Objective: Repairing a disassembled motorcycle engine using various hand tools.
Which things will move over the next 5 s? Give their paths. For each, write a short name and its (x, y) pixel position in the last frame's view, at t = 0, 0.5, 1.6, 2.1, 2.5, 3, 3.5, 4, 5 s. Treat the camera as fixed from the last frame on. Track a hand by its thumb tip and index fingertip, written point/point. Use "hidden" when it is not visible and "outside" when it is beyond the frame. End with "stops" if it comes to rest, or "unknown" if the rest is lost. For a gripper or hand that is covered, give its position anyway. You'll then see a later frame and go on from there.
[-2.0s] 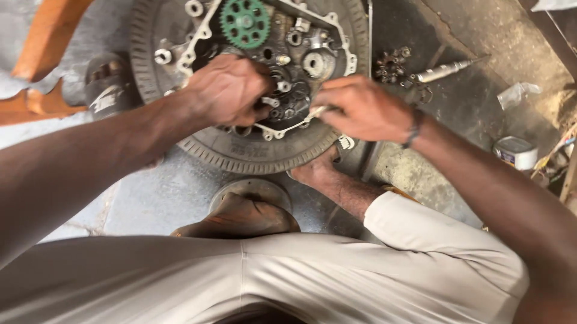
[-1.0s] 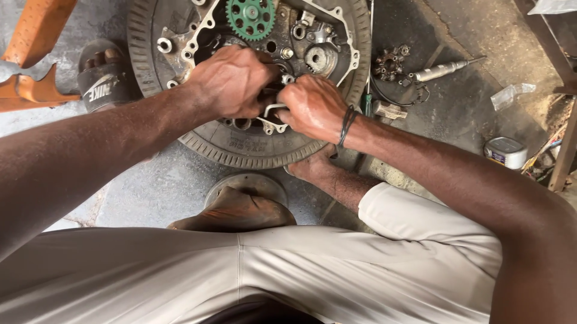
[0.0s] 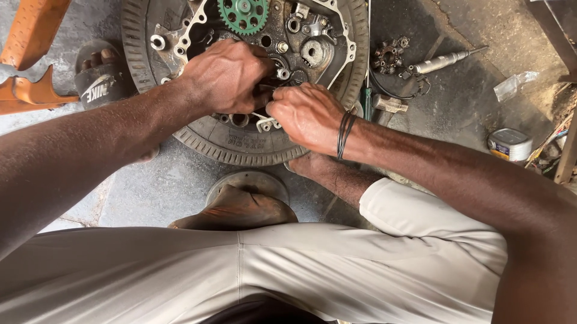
open engine crankcase with green gear: (269, 52) (274, 51) (270, 31) (222, 1) (204, 10) (267, 30) (278, 30) stops
L-shaped hex key: (265, 121) (336, 93) (384, 84) (364, 93) (349, 100) (330, 108) hidden hidden hidden
left hand: (260, 93)/(256, 79) (262, 92)/(250, 82) (268, 83)/(264, 64) (197, 38)/(189, 42) (180, 55)/(178, 50) (255, 81)/(256, 61) (267, 82)/(263, 58) (273, 84)/(268, 56) (266, 82)/(263, 52)
right hand: (289, 123)/(281, 113) (335, 101)/(338, 95) (388, 91)/(389, 95) unknown

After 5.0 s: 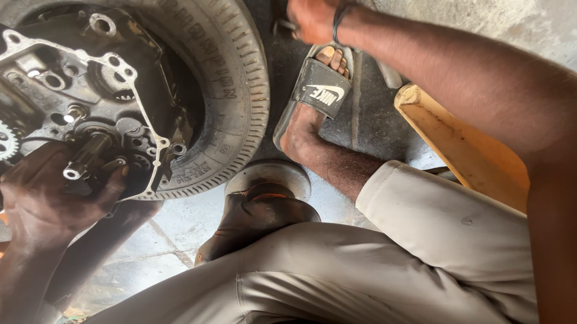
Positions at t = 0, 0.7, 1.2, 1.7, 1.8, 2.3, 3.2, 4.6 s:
open engine crankcase with green gear: (74, 112) (72, 114) (71, 110) (69, 111) (66, 114) (67, 109) (67, 115) (62, 128)
left hand: (117, 170)/(88, 146) (122, 168)/(87, 142) (116, 164)/(89, 139) (110, 167)/(82, 145) (110, 171)/(83, 146) (112, 169)/(81, 146) (113, 168)/(83, 147) (121, 174)/(100, 153)

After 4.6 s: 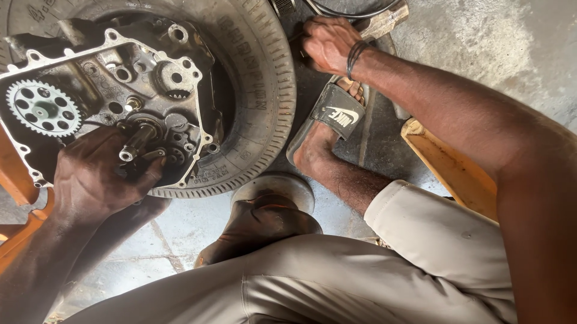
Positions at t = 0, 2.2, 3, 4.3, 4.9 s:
open engine crankcase with green gear: (113, 106) (120, 89) (124, 94) (113, 109) (146, 82)
L-shaped hex key: (297, 38) (309, 8) hidden hidden hidden
left hand: (156, 158)/(140, 135) (167, 143)/(150, 121) (163, 157)/(135, 148) (166, 147)/(142, 133) (157, 126)/(162, 128)

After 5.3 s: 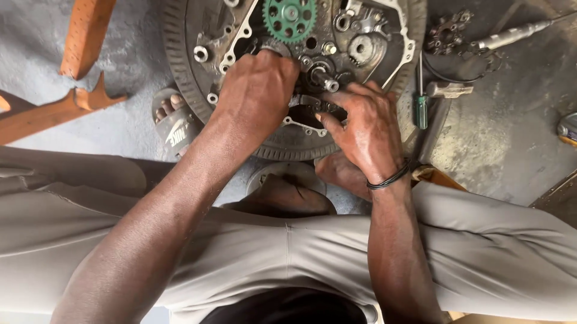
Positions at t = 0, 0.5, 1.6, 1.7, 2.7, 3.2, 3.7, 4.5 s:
open engine crankcase with green gear: (311, 50) (310, 41) (309, 41) (308, 41) (320, 42) (312, 44) (310, 38) (308, 40)
left hand: (275, 79)/(281, 74) (280, 82)/(282, 71) (288, 74)/(289, 61) (288, 75)/(290, 64) (247, 43)/(215, 15) unknown
right hand: (320, 118)/(327, 100) (313, 102)/(317, 86) (316, 97)/(314, 77) (316, 99)/(313, 77) (377, 53)/(402, 29) (378, 54)/(399, 35) (382, 45)/(398, 47) (375, 51)/(393, 54)

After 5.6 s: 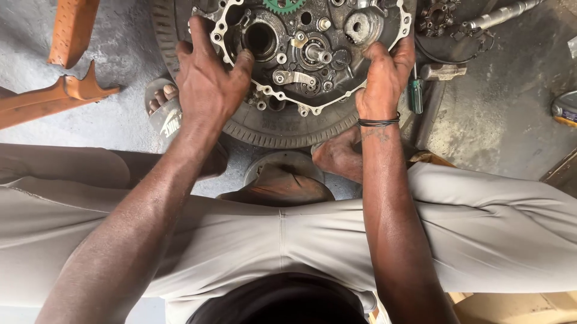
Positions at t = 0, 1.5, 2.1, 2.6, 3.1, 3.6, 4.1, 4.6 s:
open engine crankcase with green gear: (308, 34) (309, 41) (313, 40) (313, 36) (299, 37) (315, 33) (309, 44) (296, 39)
small steel sledgehammer: (437, 86) (437, 86) (437, 86) (437, 86) (431, 70) (436, 85) (562, 44) (351, 96)
left hand: (244, 59)/(193, 16) (287, 54)/(261, 12) (300, 77)/(296, 42) (302, 79)/(291, 45) (297, 83)/(277, 40) (282, 60)/(283, 39) (271, 23)/outside (237, 24)/(227, 9)
right hand: (370, 49)/(390, 13) (366, 58)/(379, 31) (369, 58)/(389, 24) (368, 59)/(386, 23) (425, 74)/(432, 73) (426, 103)/(439, 94) (527, 70)/(520, 72) (338, 113)/(338, 121)

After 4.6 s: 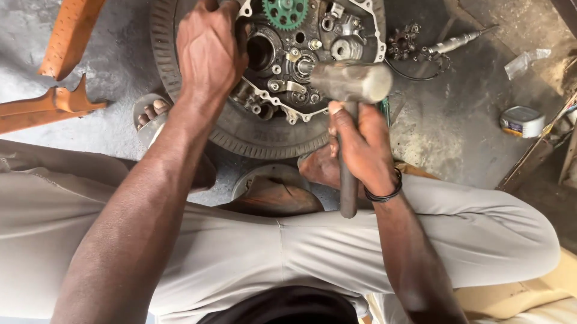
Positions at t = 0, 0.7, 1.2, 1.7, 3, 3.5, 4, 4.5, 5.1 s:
open engine crankcase with green gear: (298, 45) (299, 51) (300, 44) (299, 44) hidden (309, 48) (309, 53) (311, 53) (307, 56)
small steel sledgehammer: (350, 95) (369, 86) (361, 94) stops
left hand: (244, 26)/(236, 12) (239, 31)/(243, 13) (228, 18)/(235, 7) (234, 15)/(233, 18) unknown
right hand: (338, 110)/(336, 118) (348, 104)/(343, 111) (342, 114)/(338, 114) (343, 118)/(342, 113) (365, 98)/(367, 91) (347, 76)/(350, 70) (354, 79)/(355, 81) (365, 75)/(360, 77) (369, 73)/(373, 68)

